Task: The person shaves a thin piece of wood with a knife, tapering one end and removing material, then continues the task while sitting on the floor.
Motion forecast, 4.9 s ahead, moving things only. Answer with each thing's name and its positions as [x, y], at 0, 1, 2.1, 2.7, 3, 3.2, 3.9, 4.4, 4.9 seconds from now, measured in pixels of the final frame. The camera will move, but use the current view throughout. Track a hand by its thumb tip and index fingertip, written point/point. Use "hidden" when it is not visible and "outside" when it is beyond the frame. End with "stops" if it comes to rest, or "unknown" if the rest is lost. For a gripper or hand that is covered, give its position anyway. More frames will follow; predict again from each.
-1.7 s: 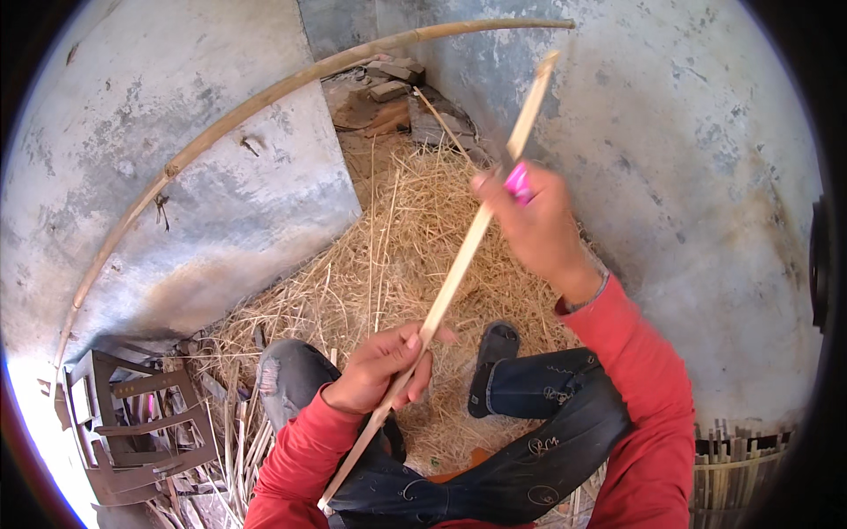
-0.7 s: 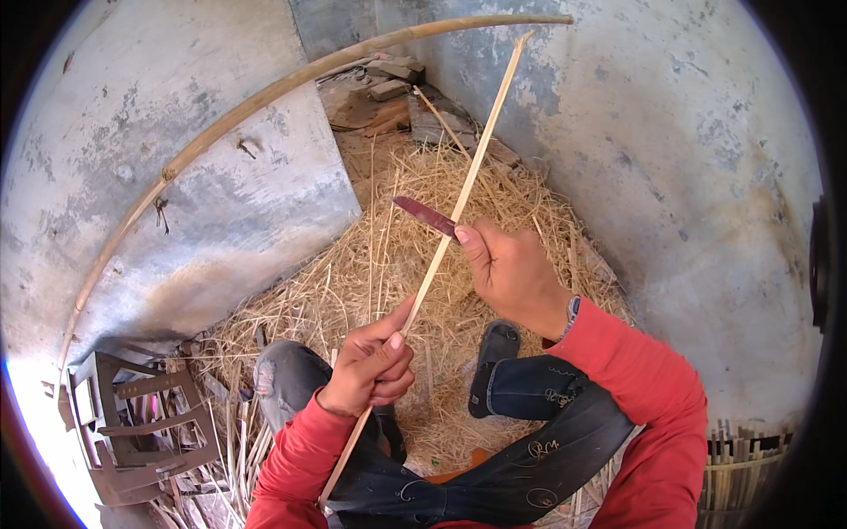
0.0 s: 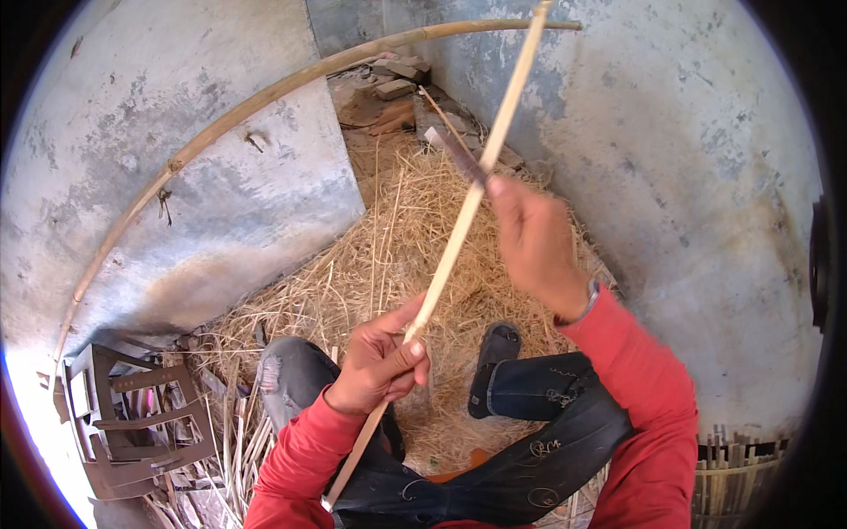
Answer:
thin flat bamboo strip: [450, 255] [442, 256] [441, 259] [409, 279] [446, 269] [456, 265] [489, 280] [476, 278] [439, 273]
knife with pink handle: [484, 181] [429, 277] [443, 304] [487, 244] [470, 259] [500, 223] [583, 148] [557, 162] [485, 229]
left hand: [422, 342]/[427, 292] [419, 339]/[423, 286] [416, 329]/[430, 305] [394, 309]/[419, 305] [419, 326]/[441, 320] [417, 330]/[443, 334] [434, 357]/[456, 319] [433, 354]/[453, 313] [414, 332]/[429, 290]
right hand: [496, 187]/[496, 213] [436, 280]/[451, 289] [435, 322]/[442, 321] [448, 278]/[453, 261] [435, 281]/[438, 284] [463, 238]/[474, 259] [583, 154]/[585, 111] [561, 172]/[553, 132] [499, 241]/[477, 205]

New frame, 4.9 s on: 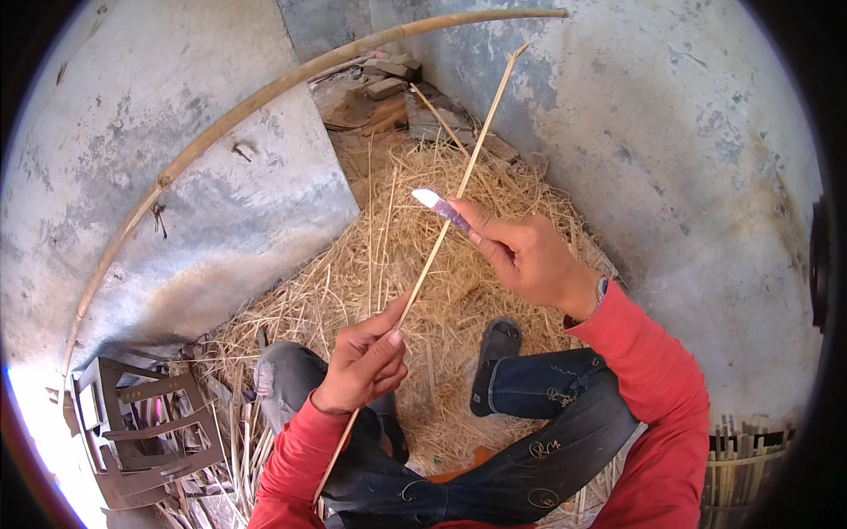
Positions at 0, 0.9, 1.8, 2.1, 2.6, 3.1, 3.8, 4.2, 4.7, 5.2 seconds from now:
thin flat bamboo strip: [423, 275] [415, 274] [422, 254] [425, 256] [441, 263] [499, 302] [410, 300] [400, 305] stops
knife with pink handle: [467, 229] [461, 212] [417, 231] [410, 263] [494, 199] [610, 157] [424, 285] [423, 313] [449, 263] [483, 206]
left hand: [400, 336]/[414, 293] [398, 334]/[409, 286] [389, 330]/[414, 284] [379, 325]/[410, 285] [398, 354]/[420, 305] [422, 394]/[449, 342] [406, 330]/[408, 282] [398, 328]/[405, 286] [406, 338]/[408, 289] [406, 345]/[410, 294]
right hand: [482, 241]/[458, 205] [475, 227]/[453, 189] [440, 274]/[407, 224] [417, 301]/[385, 246] [456, 215]/[480, 141] [583, 137]/[605, 105] [438, 299]/[406, 253] [429, 337]/[382, 311] [453, 282]/[405, 262] [479, 236]/[438, 209]

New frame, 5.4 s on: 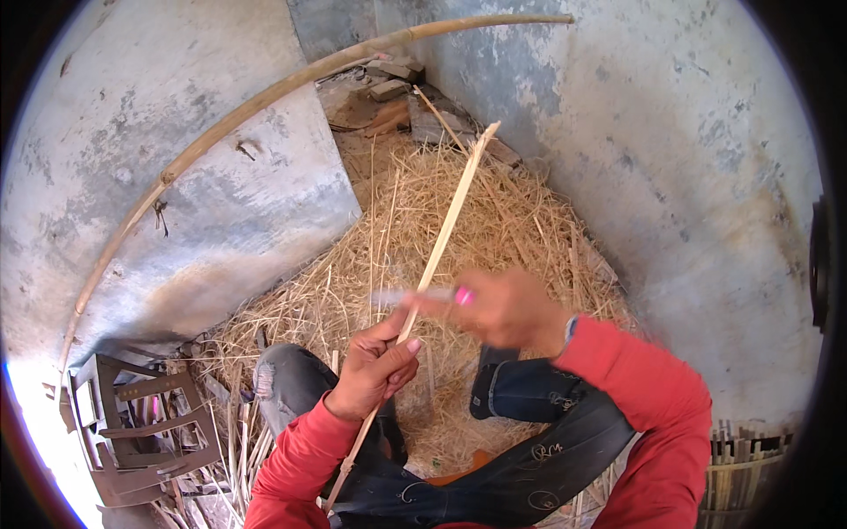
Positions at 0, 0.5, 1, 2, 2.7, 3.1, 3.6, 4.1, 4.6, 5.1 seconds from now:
thin flat bamboo strip: [412, 315] [420, 313] [441, 313] [426, 303] [422, 306] [411, 315] [417, 349] [373, 354] [377, 445] [372, 450]
knife with pink handle: [450, 296] [594, 146] [525, 179] [511, 173] [470, 202] [434, 286] [434, 292] [374, 274] [379, 357] [387, 444]
left hand: [417, 347]/[417, 297] [416, 354]/[425, 305] [426, 354]/[439, 310] [413, 349]/[427, 304] [414, 338]/[430, 296] [406, 331]/[425, 296] [438, 343]/[424, 290] [545, 471]/[561, 465] [391, 507]/[366, 498] [352, 509]/[350, 497]
right hand: [463, 301]/[413, 291] [585, 155]/[582, 122] [526, 191]/[514, 150] [515, 200]/[492, 162] [479, 248]/[442, 203] [452, 295]/[415, 253] [422, 304]/[419, 225] [385, 292]/[374, 217] [373, 412]/[390, 396] [350, 478]/[386, 469]

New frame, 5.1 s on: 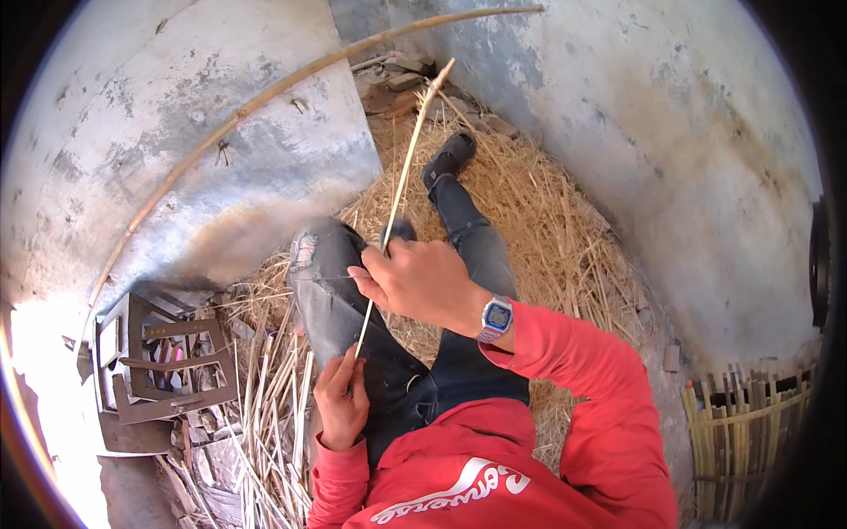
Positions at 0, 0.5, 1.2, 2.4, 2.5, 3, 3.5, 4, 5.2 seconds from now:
thin flat bamboo strip: [379, 271] [425, 268] [405, 291] [399, 289] [407, 282] [412, 279] [412, 279] [435, 268] [438, 284]
knife with pink handle: [389, 238] [487, 205] [438, 264] [440, 277] [457, 276] [442, 288] [458, 268] [440, 302] [462, 279]
left hand: [356, 366]/[356, 347] [369, 327]/[368, 312] [369, 318]/[373, 306] [407, 286]/[402, 282] [408, 285]/[403, 281] [411, 284]/[404, 286] [366, 325]/[363, 315] [394, 309]/[391, 304] [401, 312]/[400, 306]
right hand: [358, 274]/[387, 270] [477, 203]/[478, 198] [452, 266]/[440, 243] [452, 281]/[443, 258] [453, 282]/[444, 259] [448, 284]/[439, 264] [460, 268]/[453, 253] [447, 286]/[437, 274] [453, 275]/[459, 279]

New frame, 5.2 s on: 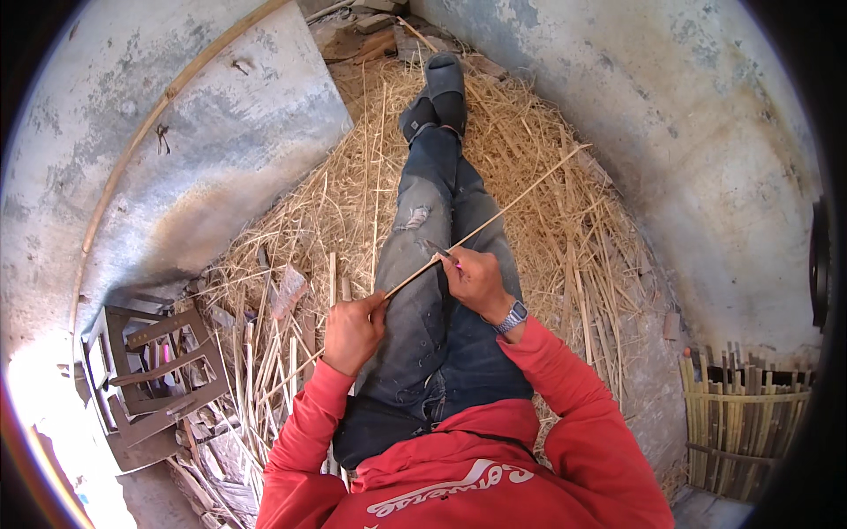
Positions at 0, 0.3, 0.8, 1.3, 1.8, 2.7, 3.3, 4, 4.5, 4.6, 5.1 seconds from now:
thin flat bamboo strip: [425, 267] [427, 263] [413, 245] [421, 248] [421, 249] [429, 243] [422, 251] [420, 246] stops
knife with pink handle: [453, 262] [441, 259] [453, 272] [451, 263] [441, 269] [451, 250] [432, 259] [493, 253] [426, 242] [424, 241] [481, 206]
right hand: [442, 257]/[449, 262] [439, 261]/[442, 259] [455, 254]/[455, 231] [449, 256]/[447, 278] [440, 257]/[443, 279] [452, 244]/[449, 267] [426, 254]/[436, 255] [468, 256]/[480, 243] [428, 241]/[430, 236] [431, 241]/[430, 237] [453, 212]/[457, 214]

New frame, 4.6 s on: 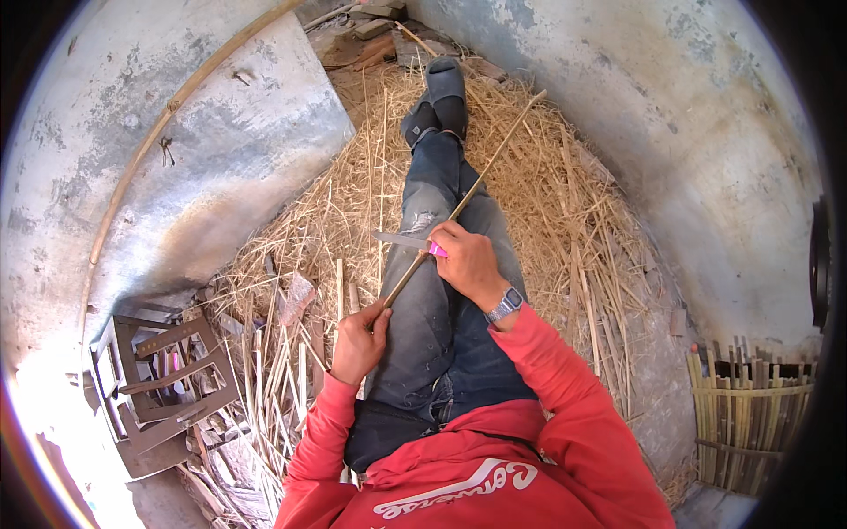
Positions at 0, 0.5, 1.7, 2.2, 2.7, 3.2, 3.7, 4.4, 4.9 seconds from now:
thin flat bamboo strip: [427, 250] [423, 250] [401, 275] [406, 265] [387, 286] [400, 271] [411, 257] [387, 280] [378, 286]
knife with pink handle: [429, 246] [484, 210] [488, 232] [472, 231] [480, 222] [486, 212] [450, 242] [500, 211] [501, 208]
left hand: [387, 312]/[383, 303] [386, 310]/[391, 304] [355, 317]/[349, 309] [364, 313]/[360, 306] [335, 333]/[330, 330] [352, 317]/[347, 313] [367, 305]/[362, 302] [336, 331]/[342, 314] [321, 333]/[331, 317]
right hand: [435, 246]/[434, 242] [457, 217]/[460, 218] [482, 233]/[477, 209] [477, 232]/[474, 206] [482, 225]/[476, 201] [474, 229]/[469, 217] [459, 249]/[454, 249] [498, 209]/[496, 184] [495, 209]/[494, 185]

